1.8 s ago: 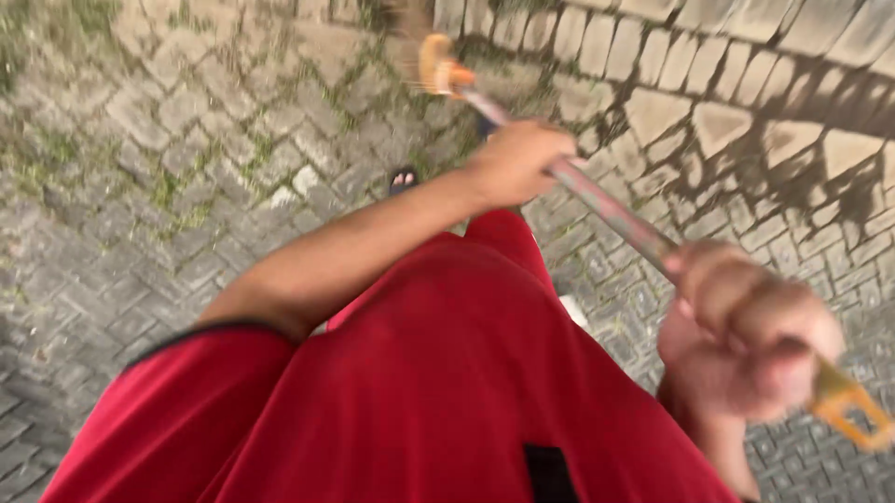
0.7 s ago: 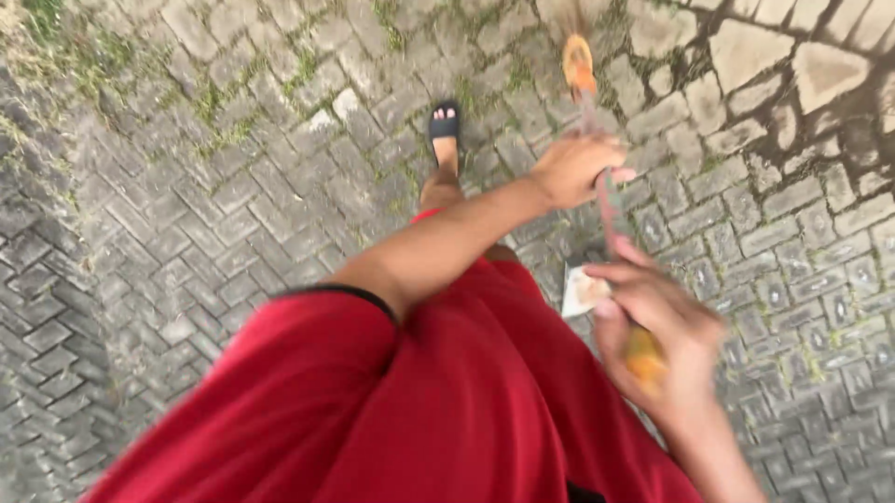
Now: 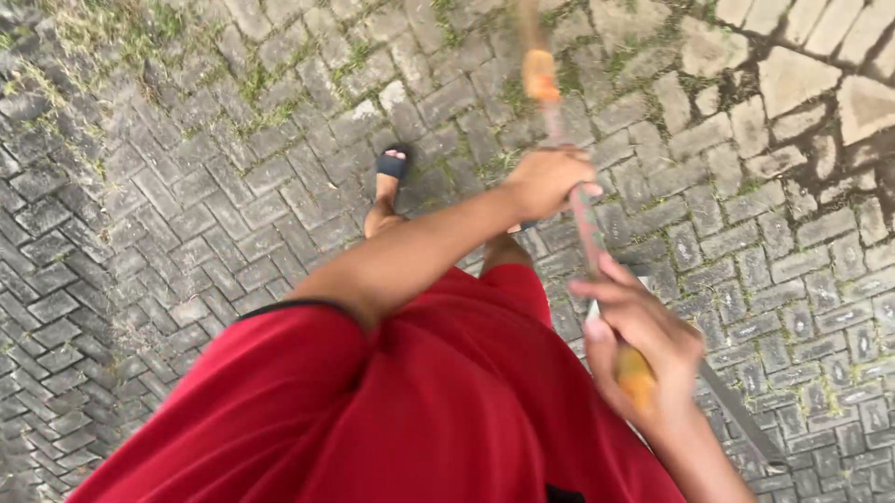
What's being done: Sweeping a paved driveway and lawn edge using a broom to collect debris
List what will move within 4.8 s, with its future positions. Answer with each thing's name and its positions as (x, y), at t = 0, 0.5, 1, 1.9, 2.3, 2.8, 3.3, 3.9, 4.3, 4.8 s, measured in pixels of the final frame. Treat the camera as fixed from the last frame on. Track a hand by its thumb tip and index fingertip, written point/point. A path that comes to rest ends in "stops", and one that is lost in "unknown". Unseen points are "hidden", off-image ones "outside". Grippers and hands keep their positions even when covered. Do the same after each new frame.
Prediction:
stick broom with orange fittings: (568, 170) (333, 100) (252, 109) (201, 189) (329, 256) outside outside (28, 63) outside outside
left hand: (602, 191)/(582, 191) (416, 132)/(418, 129) (321, 133)/(326, 126) (283, 176)/(280, 173) (401, 259)/(397, 261) (140, 169)/(143, 161) (106, 136)/(95, 123) (167, 98)/(176, 87) outside outside
right hand: (596, 319)/(591, 332) (266, 187)/(270, 191) (154, 148)/(165, 162) (159, 303)/(152, 284) (222, 374)/(226, 360) outside outside outside outside outside

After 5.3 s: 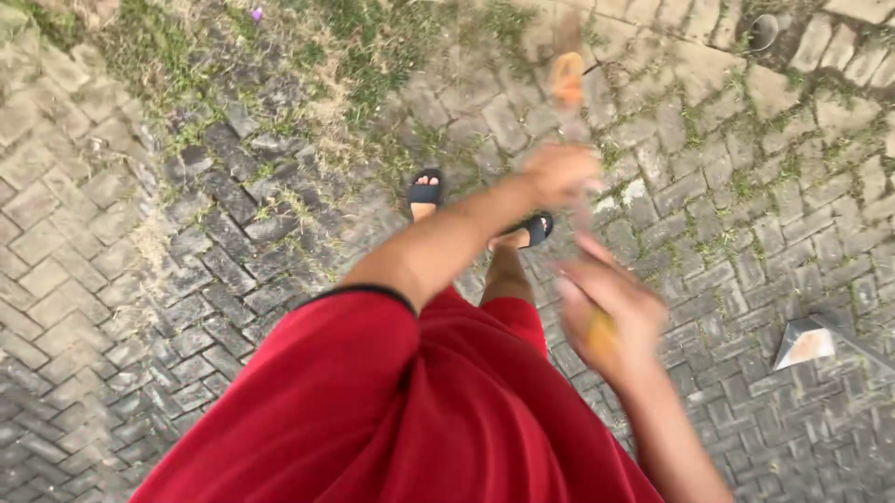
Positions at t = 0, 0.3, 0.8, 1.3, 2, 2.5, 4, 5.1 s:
stick broom with orange fittings: (576, 170) (405, 165) (653, 352) (580, 392) (527, 400) (518, 485) outside (612, 412)
left hand: (591, 203)/(606, 168) (438, 178)/(415, 179) (627, 345)/(635, 336) (554, 369)/(555, 363) (511, 364)/(497, 355) (542, 458)/(535, 446) outside (597, 385)/(609, 381)
right hand: (558, 279)/(555, 269) (453, 278)/(449, 290) outside outside outside outside outside outside

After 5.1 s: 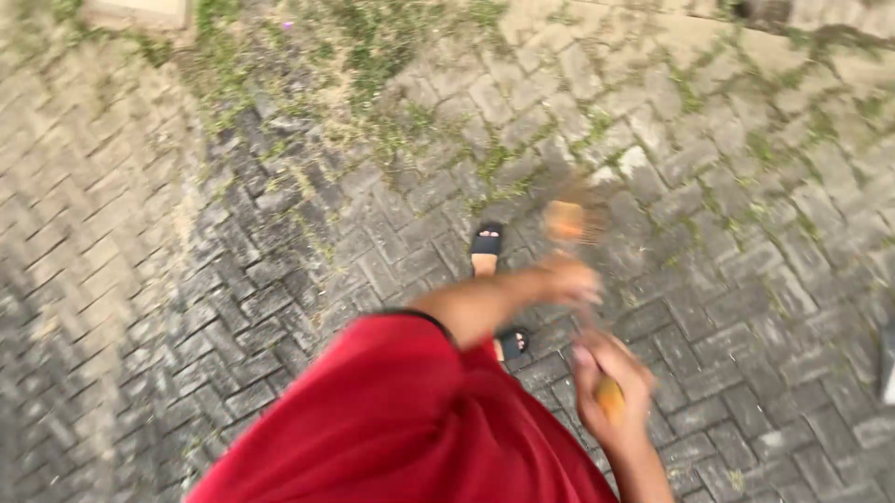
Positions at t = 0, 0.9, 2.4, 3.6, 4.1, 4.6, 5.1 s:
stick broom with orange fittings: (578, 286) (558, 174) outside outside outside outside (377, 23)
left hand: (586, 308)/(601, 304) (551, 216)/(551, 204) outside (452, 17)/(467, 4) outside (682, 39)/(683, 39) (428, 85)/(416, 86)
right hand: (583, 351)/(570, 347) (627, 169)/(622, 183) outside outside outside outside outside

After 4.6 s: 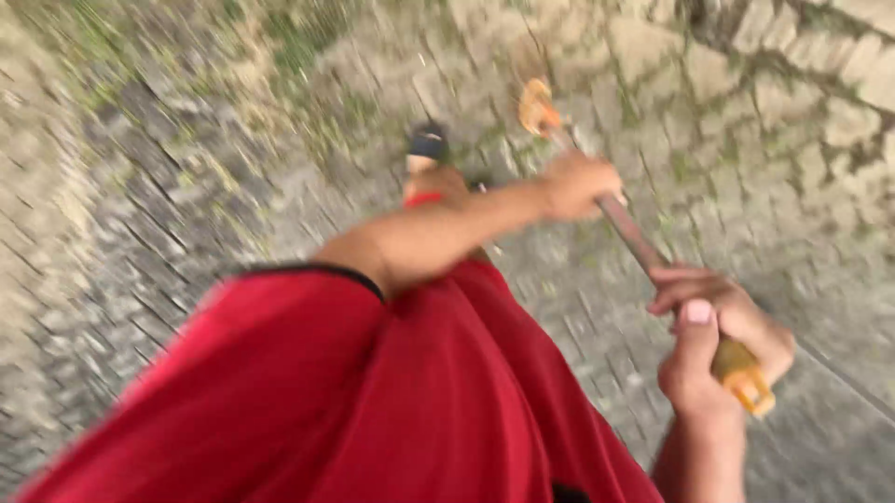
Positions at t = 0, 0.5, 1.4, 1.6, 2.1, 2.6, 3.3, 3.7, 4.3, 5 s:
stick broom with orange fittings: (590, 179) (318, 161) (168, 186) (229, 230) (594, 375) (493, 342) outside outside outside (724, 490)
left hand: (608, 206)/(609, 203) (371, 165)/(358, 161) (262, 187)/(241, 193) (306, 205)/(283, 209) (588, 343)/(586, 333) (473, 295)/(451, 300) (861, 419)/(861, 407) outside (878, 364)/outside (638, 434)/(629, 456)
right hand: (705, 296)/(670, 328) (289, 249)/(288, 249) (41, 333)/(70, 344) (231, 401)/(230, 400) outside (613, 466)/(598, 469) outside outside outside outside

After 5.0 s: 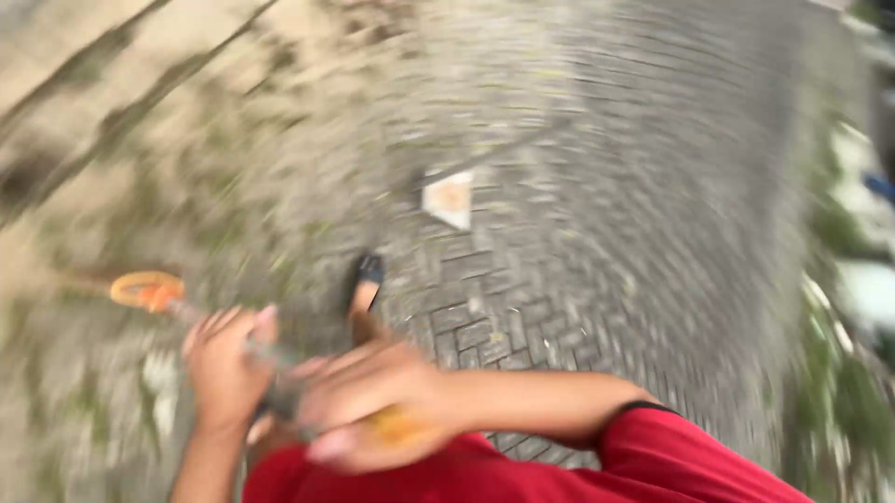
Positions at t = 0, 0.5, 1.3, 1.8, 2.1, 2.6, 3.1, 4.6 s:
stick broom with orange fittings: (245, 342) (102, 382) (255, 332) (38, 286) outside outside (116, 438) outside
left hand: (268, 316)/(262, 346) (172, 369)/(175, 333) (357, 323)/(352, 305) (160, 266)/(156, 261) (122, 331)/(122, 344) (97, 315)/(91, 319) (228, 411)/(225, 397) outside
right hand: (319, 455)/(322, 441) (86, 472)/(71, 461) outside outside outside outside outside (200, 440)/(220, 436)

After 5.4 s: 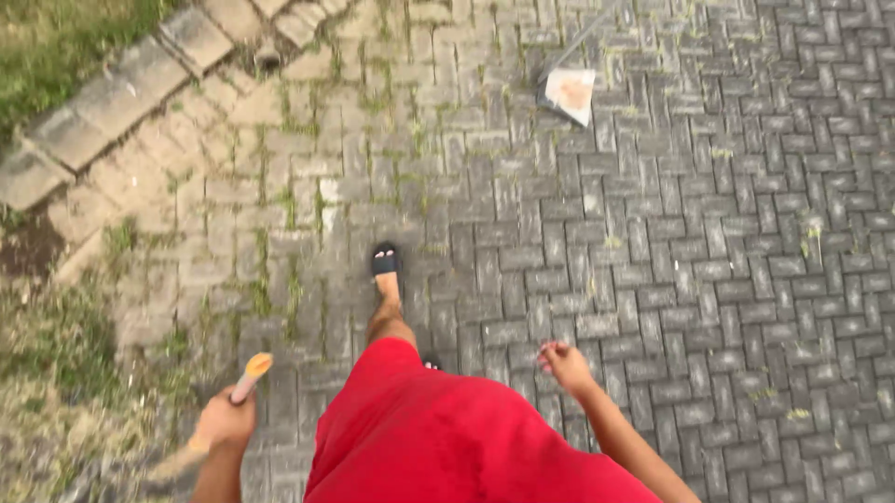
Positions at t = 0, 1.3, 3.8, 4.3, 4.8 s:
stick broom with orange fittings: (228, 412) (377, 31) outside outside outside
long-handled metal dustpan: (569, 92) (572, 72) hidden hidden outside
left hand: (252, 390)/(246, 393) (393, 23)/(382, 42) outside outside outside
right hand: (546, 346)/(540, 353) outside unknown

